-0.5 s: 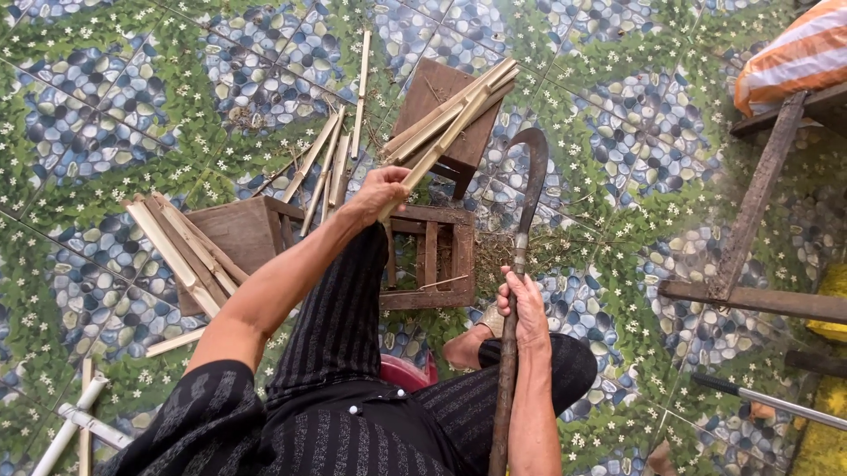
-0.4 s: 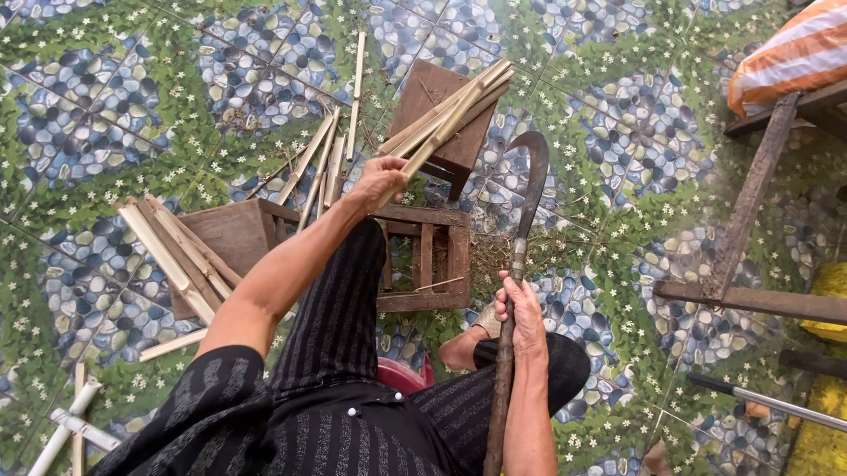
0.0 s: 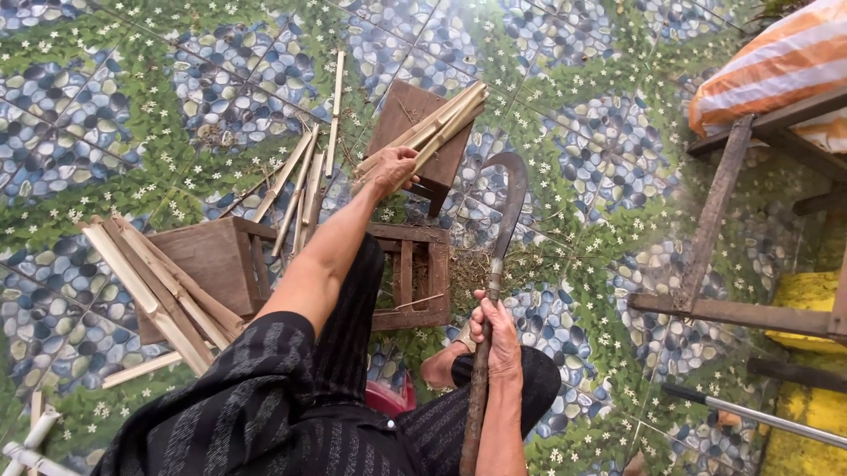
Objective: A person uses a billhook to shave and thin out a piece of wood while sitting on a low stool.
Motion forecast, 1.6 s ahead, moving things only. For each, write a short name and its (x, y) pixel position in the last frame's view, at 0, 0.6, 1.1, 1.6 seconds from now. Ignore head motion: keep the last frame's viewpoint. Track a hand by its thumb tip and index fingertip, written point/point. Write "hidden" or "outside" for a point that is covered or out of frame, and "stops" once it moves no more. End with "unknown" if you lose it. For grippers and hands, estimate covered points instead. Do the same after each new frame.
left hand: (414, 165)/(422, 156) (407, 179)/(406, 180) (396, 181)/(380, 191) (399, 183)/(400, 186)

